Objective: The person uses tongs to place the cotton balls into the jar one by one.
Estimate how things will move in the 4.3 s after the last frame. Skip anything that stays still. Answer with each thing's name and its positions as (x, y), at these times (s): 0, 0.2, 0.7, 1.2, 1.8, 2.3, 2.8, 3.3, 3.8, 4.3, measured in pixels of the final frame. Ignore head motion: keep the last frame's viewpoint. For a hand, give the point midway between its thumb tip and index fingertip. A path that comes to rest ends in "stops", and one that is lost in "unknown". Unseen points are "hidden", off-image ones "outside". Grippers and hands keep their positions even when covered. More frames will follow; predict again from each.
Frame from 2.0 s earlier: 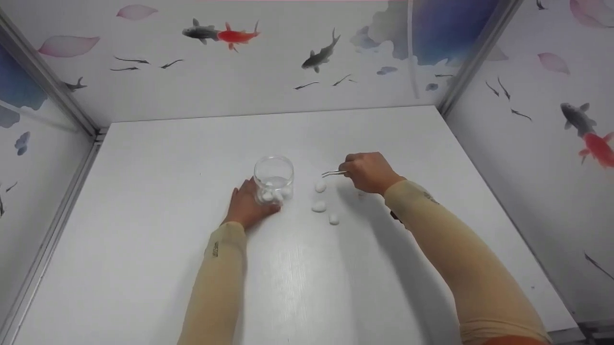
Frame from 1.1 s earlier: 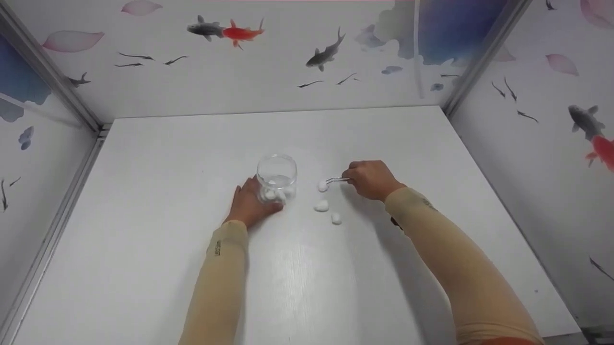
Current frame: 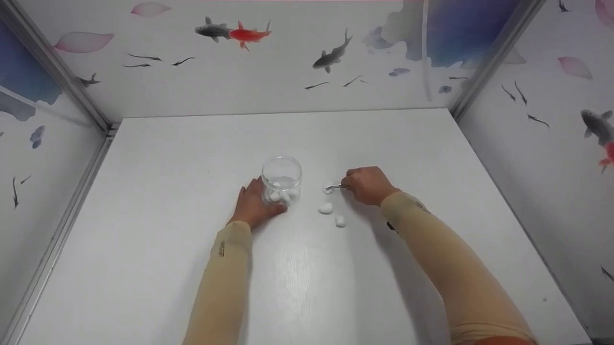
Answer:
curved metal tweezers: (338, 187) (338, 186) (343, 172) (316, 158) (301, 168) (305, 165) (336, 179) (343, 199) (340, 203) (338, 204)
white cotton ball: (327, 188) (328, 188) (334, 172) (307, 158) (293, 173) hidden hidden hidden hidden hidden
right hand: (349, 188) (350, 187) (355, 174) (330, 159) (314, 168) (319, 166) (350, 181) (355, 200) (351, 206) (350, 205)

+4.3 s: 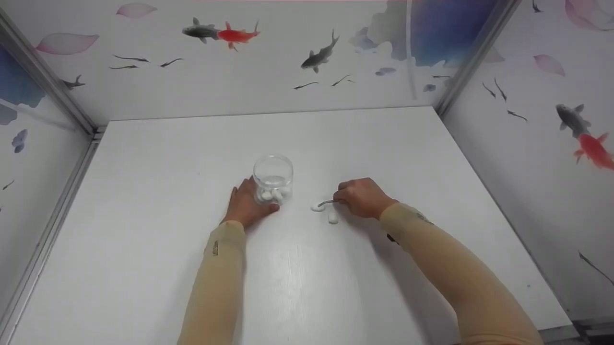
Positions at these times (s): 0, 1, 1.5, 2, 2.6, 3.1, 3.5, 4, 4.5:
curved metal tweezers: (330, 201) (321, 160) (295, 160) (295, 161) (312, 165) (342, 203) (346, 213) (343, 215) (342, 208)
white cotton ball: (318, 206) (310, 163) (283, 163) hidden hidden hidden hidden hidden hidden
right hand: (342, 202) (336, 163) (310, 160) (308, 162) (326, 166) (354, 204) (358, 214) (356, 215) (355, 207)

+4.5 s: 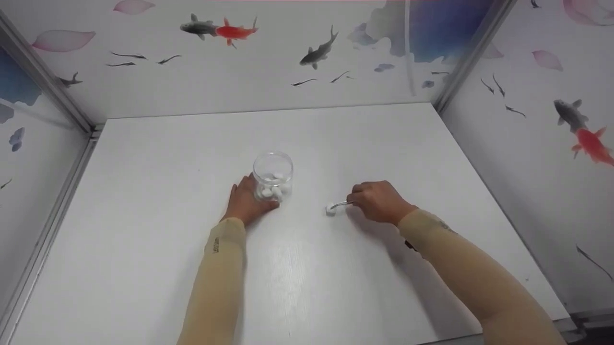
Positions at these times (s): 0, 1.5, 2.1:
curved metal tweezers: (342, 204) (294, 159) (331, 170)
right hand: (354, 203) (308, 158) (342, 175)

